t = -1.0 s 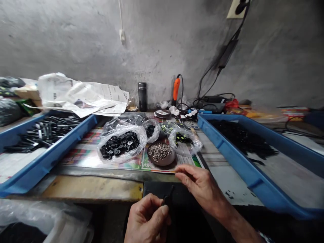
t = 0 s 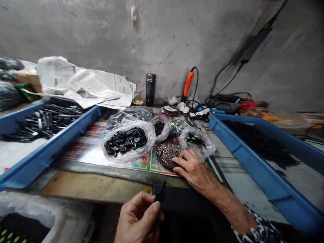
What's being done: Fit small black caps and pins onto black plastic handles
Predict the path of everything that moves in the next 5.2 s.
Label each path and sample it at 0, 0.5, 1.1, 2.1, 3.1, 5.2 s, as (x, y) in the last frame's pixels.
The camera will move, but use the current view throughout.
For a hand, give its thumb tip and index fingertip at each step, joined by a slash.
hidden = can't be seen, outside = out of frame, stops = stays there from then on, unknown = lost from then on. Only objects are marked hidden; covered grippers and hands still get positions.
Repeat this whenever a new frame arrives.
black plastic handle: (160, 196) (166, 201) (179, 214) (184, 216) (184, 213) hidden
small metal pin: hidden (180, 178) (181, 219) hidden hidden hidden
left hand: (165, 199)/(158, 209) (170, 206)/(161, 211) (188, 223)/(176, 226) (201, 234)/(186, 239) (197, 229)/(184, 235) unknown
right hand: (177, 166)/(173, 162) (184, 176)/(182, 181) (188, 217)/(187, 227) (180, 217)/(178, 223) (183, 210)/(180, 217) (188, 143)/(186, 143)

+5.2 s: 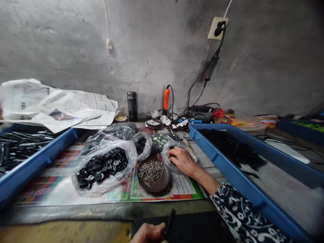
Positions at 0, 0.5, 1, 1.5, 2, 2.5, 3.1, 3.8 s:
right hand: (171, 157)/(168, 158) (172, 160)/(173, 161) (180, 177)/(178, 178) outside outside outside outside outside

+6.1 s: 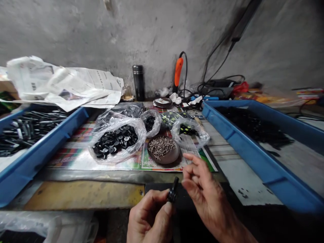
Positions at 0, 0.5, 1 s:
right hand: (183, 183)/(181, 159) (190, 185)/(186, 163) (181, 196)/(178, 198)

